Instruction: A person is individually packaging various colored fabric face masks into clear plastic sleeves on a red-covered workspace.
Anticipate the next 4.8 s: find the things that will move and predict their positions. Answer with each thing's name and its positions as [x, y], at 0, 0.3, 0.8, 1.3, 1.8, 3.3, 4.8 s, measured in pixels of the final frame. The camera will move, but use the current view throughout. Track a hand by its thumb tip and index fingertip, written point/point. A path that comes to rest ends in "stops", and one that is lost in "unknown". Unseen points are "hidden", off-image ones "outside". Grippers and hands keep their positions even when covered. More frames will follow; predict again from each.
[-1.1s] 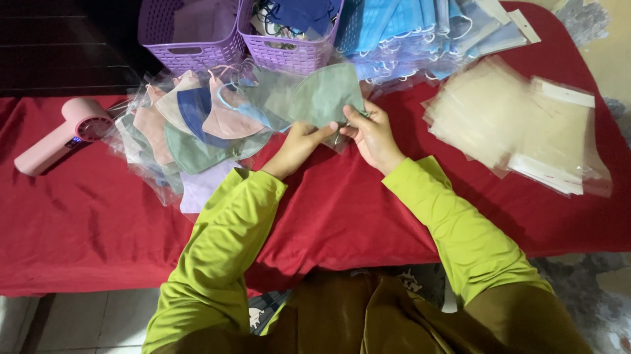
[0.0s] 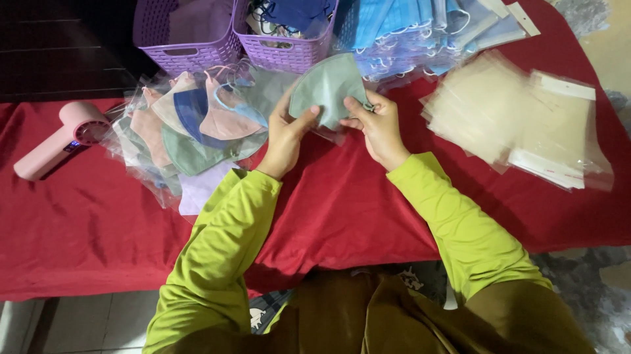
sage green mask in clear plastic sleeve: [328, 89] [321, 98] [322, 96] [329, 90] [325, 91] [324, 94] [214, 103]
left hand: [321, 105]/[304, 81] [323, 108]/[299, 78] [338, 124]/[332, 108] [323, 105]/[332, 120] [335, 114]/[332, 132] [317, 108]/[303, 73] [193, 95]/[161, 79]
right hand: [343, 97]/[344, 91] [334, 107]/[336, 101] [338, 105]/[338, 104] [348, 98]/[349, 93] [345, 100]/[347, 94] [339, 107]/[345, 90] [478, 87]/[495, 82]

